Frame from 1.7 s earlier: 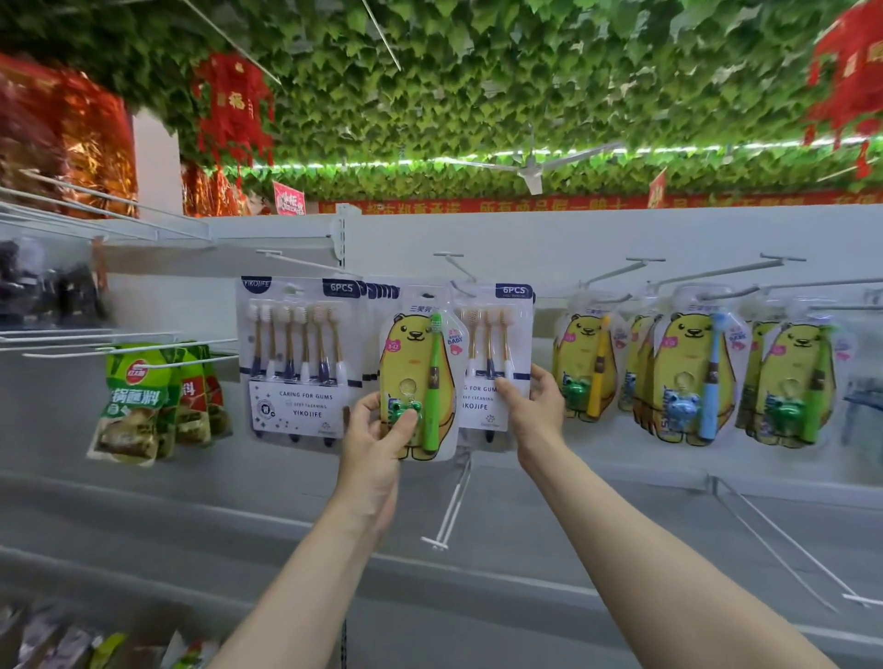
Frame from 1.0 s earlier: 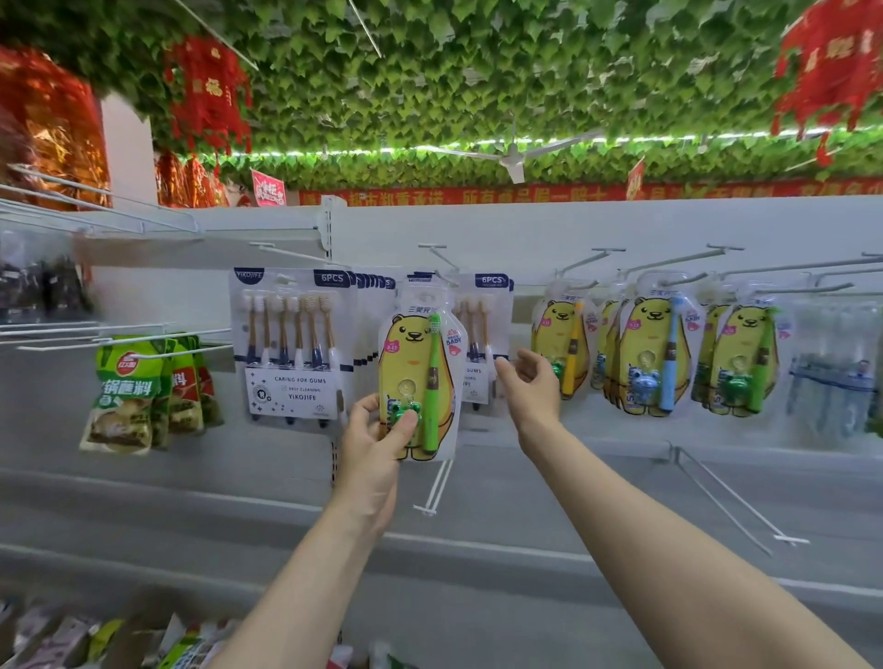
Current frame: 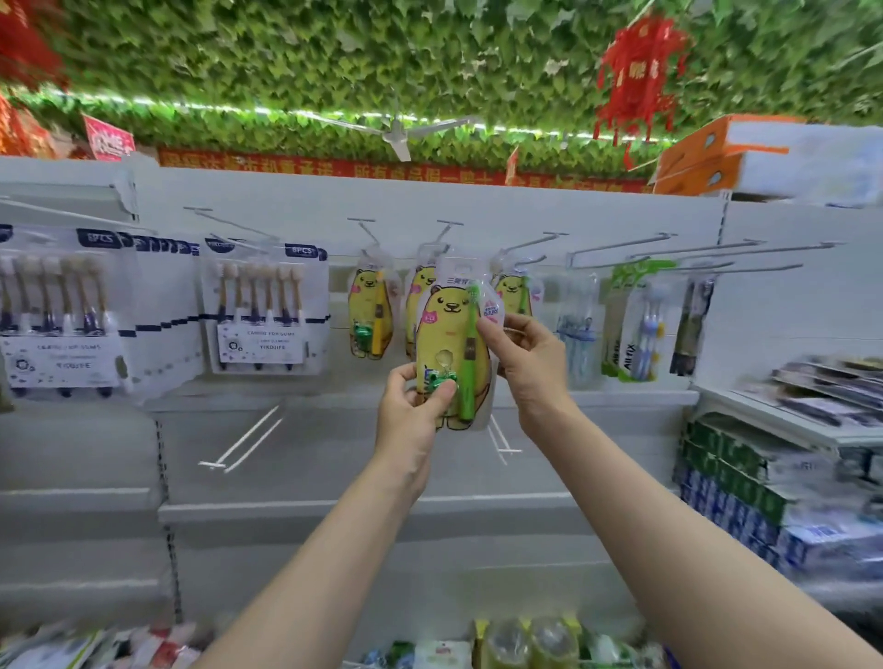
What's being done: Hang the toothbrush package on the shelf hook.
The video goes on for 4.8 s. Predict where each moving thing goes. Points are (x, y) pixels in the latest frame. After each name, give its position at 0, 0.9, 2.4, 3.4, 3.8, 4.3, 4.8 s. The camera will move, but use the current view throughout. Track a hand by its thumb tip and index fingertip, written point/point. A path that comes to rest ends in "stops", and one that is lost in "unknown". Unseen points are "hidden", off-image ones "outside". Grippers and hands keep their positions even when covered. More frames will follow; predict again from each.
bear pack with green toothbrush: (454, 345) (530, 322) (521, 313) hidden hidden hidden hidden
left hand: (453, 384)/(432, 369) (532, 348)/(513, 336) (537, 362)/(488, 357) outside outside outside outside
right hand: (477, 325)/(488, 322) (542, 307)/(553, 301) (581, 325)/(594, 310) outside outside outside outside

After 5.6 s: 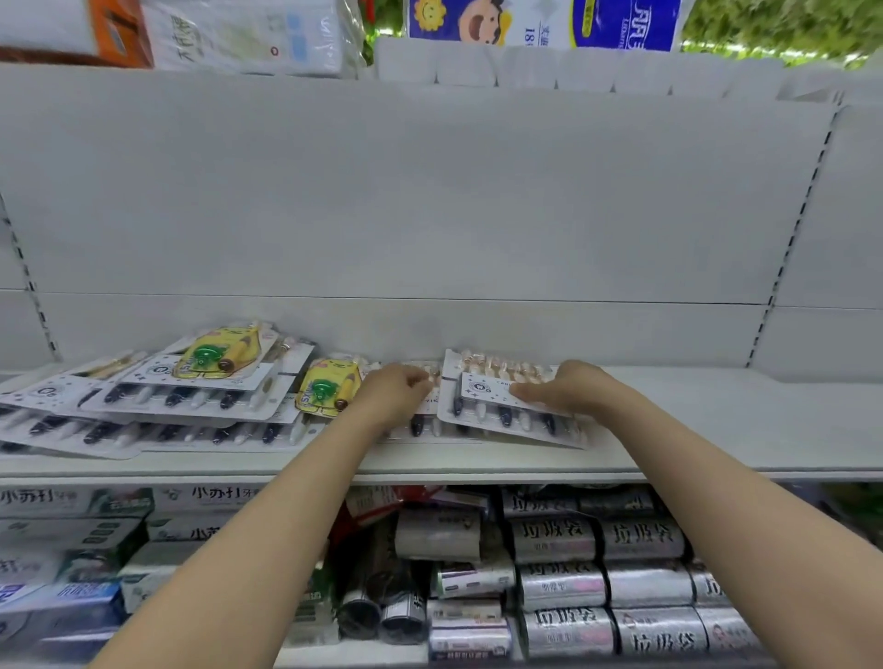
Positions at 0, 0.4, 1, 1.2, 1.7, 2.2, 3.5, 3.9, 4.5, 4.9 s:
white six-pack of toothbrushes: (508, 399) (490, 401) (490, 401) (515, 399) (547, 416) (584, 438) (528, 352) (48, 344) outside outside
white six-pack of toothbrushes: (421, 410) (400, 399) (395, 395) (411, 399) (433, 405) (462, 419) (347, 377) outside outside outside
left hand: (431, 382)/(433, 395) (416, 389)/(375, 416) (412, 387)/(373, 420) (415, 388)/(375, 425) (441, 399)/(391, 421) (471, 415)/(419, 433) (291, 442)/(273, 413) outside outside unknown
right hand: (513, 385)/(556, 379) (490, 388)/(537, 396) (502, 395)/(550, 383) (525, 393)/(572, 387) (562, 401)/(616, 430) (618, 429)/(676, 432) (569, 396)/(613, 356) (125, 398)/(213, 353) outside outside

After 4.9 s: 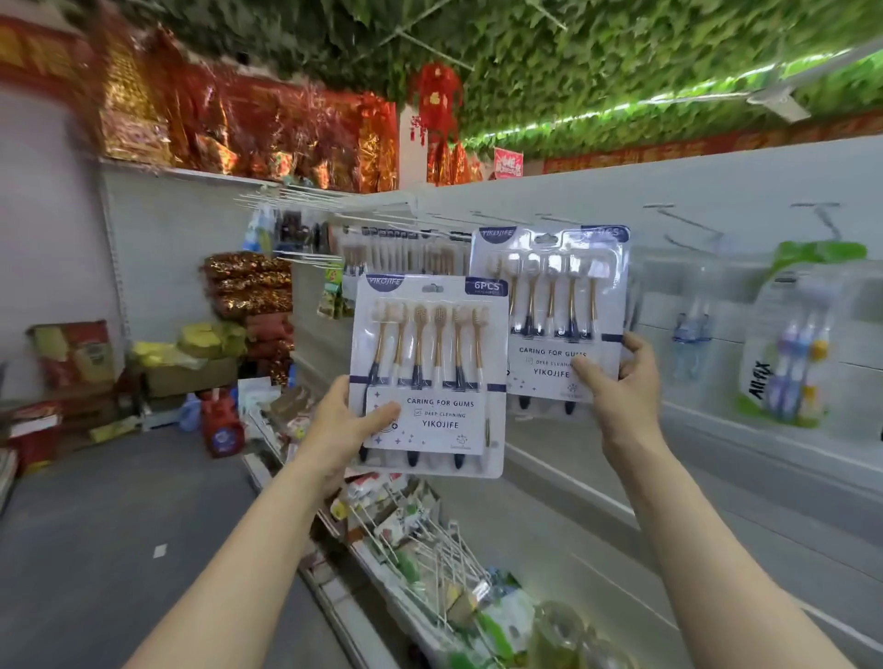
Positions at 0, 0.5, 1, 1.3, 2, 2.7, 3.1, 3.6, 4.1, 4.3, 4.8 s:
white six-pack of toothbrushes: (549, 320) (424, 304) (386, 271) (391, 268) (426, 273) (381, 229) hidden hidden hidden hidden hidden
white six-pack of toothbrushes: (428, 374) (366, 334) (354, 305) (358, 298) (383, 304) (410, 290) (421, 280) (447, 284) (455, 283) stops
left hand: (399, 409)/(380, 380) (319, 346)/(314, 328) (297, 310)/(302, 297) (303, 301)/(311, 290) (333, 306)/(340, 294) (358, 299)/(363, 287) (370, 284)/(371, 274) (400, 287)/(400, 275) (409, 287)/(408, 276) (406, 287)/(399, 279) (367, 312)/(376, 280)
right hand: (576, 358)/(613, 330) (434, 330)/(461, 314) (387, 293)/(409, 281) (393, 289)/(412, 277) (428, 293)/(448, 282) (385, 254)/(399, 249) (397, 239)/(414, 235) (425, 245)/(444, 243) (433, 247)/(453, 247) (427, 248)/(450, 249) (398, 304)/(420, 276)

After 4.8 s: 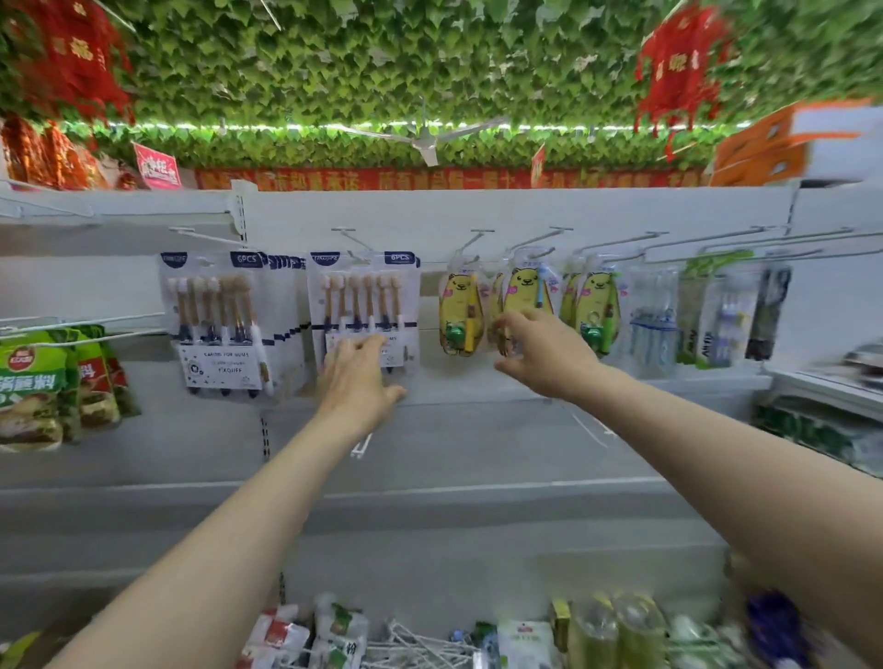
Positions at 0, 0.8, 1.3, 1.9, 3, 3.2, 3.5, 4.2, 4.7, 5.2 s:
left hand: (407, 389)/(380, 336) outside/(827, 369) outside outside outside outside outside outside outside outside
right hand: (493, 361)/(497, 316) outside outside outside outside outside outside outside outside outside

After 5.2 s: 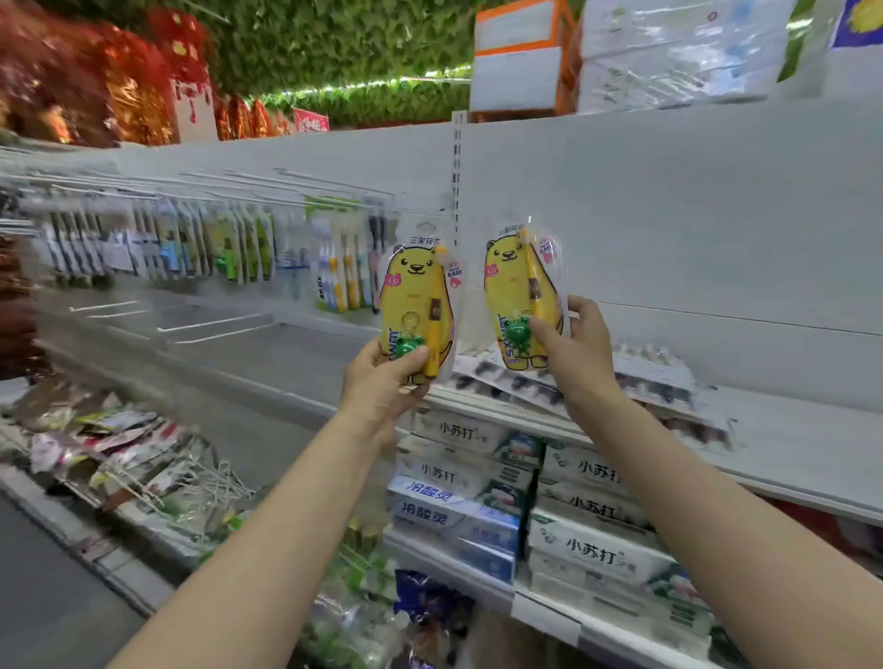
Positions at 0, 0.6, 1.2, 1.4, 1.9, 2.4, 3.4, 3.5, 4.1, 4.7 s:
bear pack with yellow toothbrush: (419, 303) (79, 308) (60, 267) (82, 259) (98, 260) (71, 251) (52, 251) (54, 252) (75, 248) (88, 249)
bear pack with yellow toothbrush: (523, 295) (187, 281) (135, 248) (142, 245) (137, 258) (108, 243) (86, 233) (93, 234) (117, 235) (155, 237)
left hand: (428, 355)/(418, 343) (86, 344)/(99, 344) (56, 287)/(66, 285) (78, 280)/(89, 276) (91, 278)/(105, 276) (66, 265)/(77, 264) (46, 267)/(59, 265) (49, 268)/(62, 265) (71, 264)/(83, 261) (84, 264)/(97, 262)
right hand: (530, 318)/(549, 302) (196, 302)/(210, 291) (141, 262)/(157, 257) (146, 259)/(156, 253) (138, 271)/(150, 266) (111, 253)/(120, 248) (87, 244)/(92, 239) (93, 244)/(98, 240) (116, 248)/(125, 243) (152, 248)/(165, 245)

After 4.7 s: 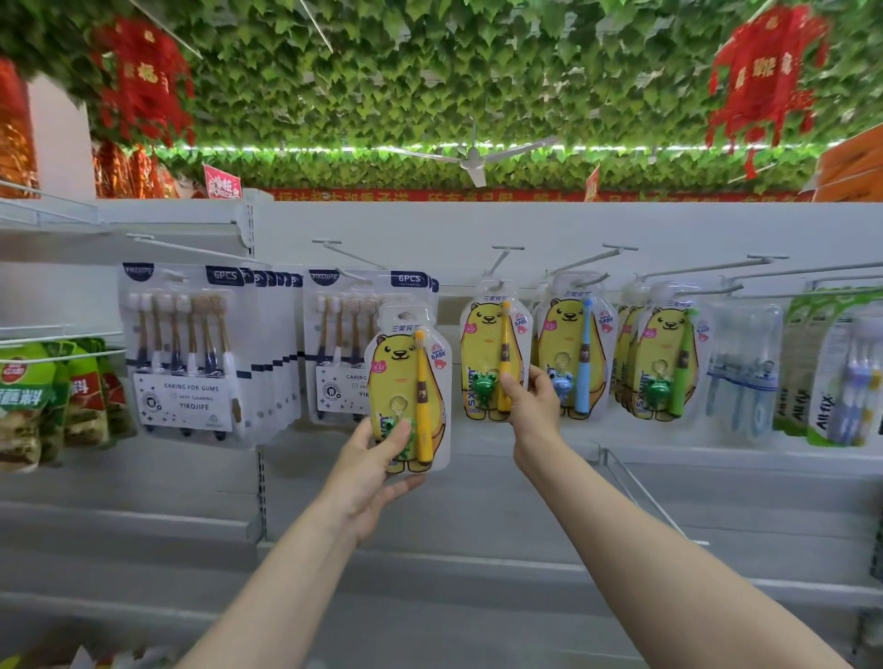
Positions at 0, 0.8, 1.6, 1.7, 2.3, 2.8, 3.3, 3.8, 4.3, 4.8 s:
bear pack with yellow toothbrush: (410, 390) (496, 373) (497, 361) (493, 359) (493, 354) (495, 355) (491, 351) (491, 351) hidden hidden
left hand: (411, 423)/(412, 413) (493, 412)/(487, 396) (495, 388)/(491, 381) (491, 385)/(487, 380) (492, 379)/(488, 374) (496, 382)/(490, 386) (503, 497)/(477, 428) outside/(768, 556) outside outside
right hand: (503, 373)/(513, 364) (510, 355)/(547, 314) (504, 333)/(527, 302) (506, 334)/(524, 303) (503, 334)/(525, 307) (504, 344)/(532, 314) (573, 470)/(576, 412) outside outside outside

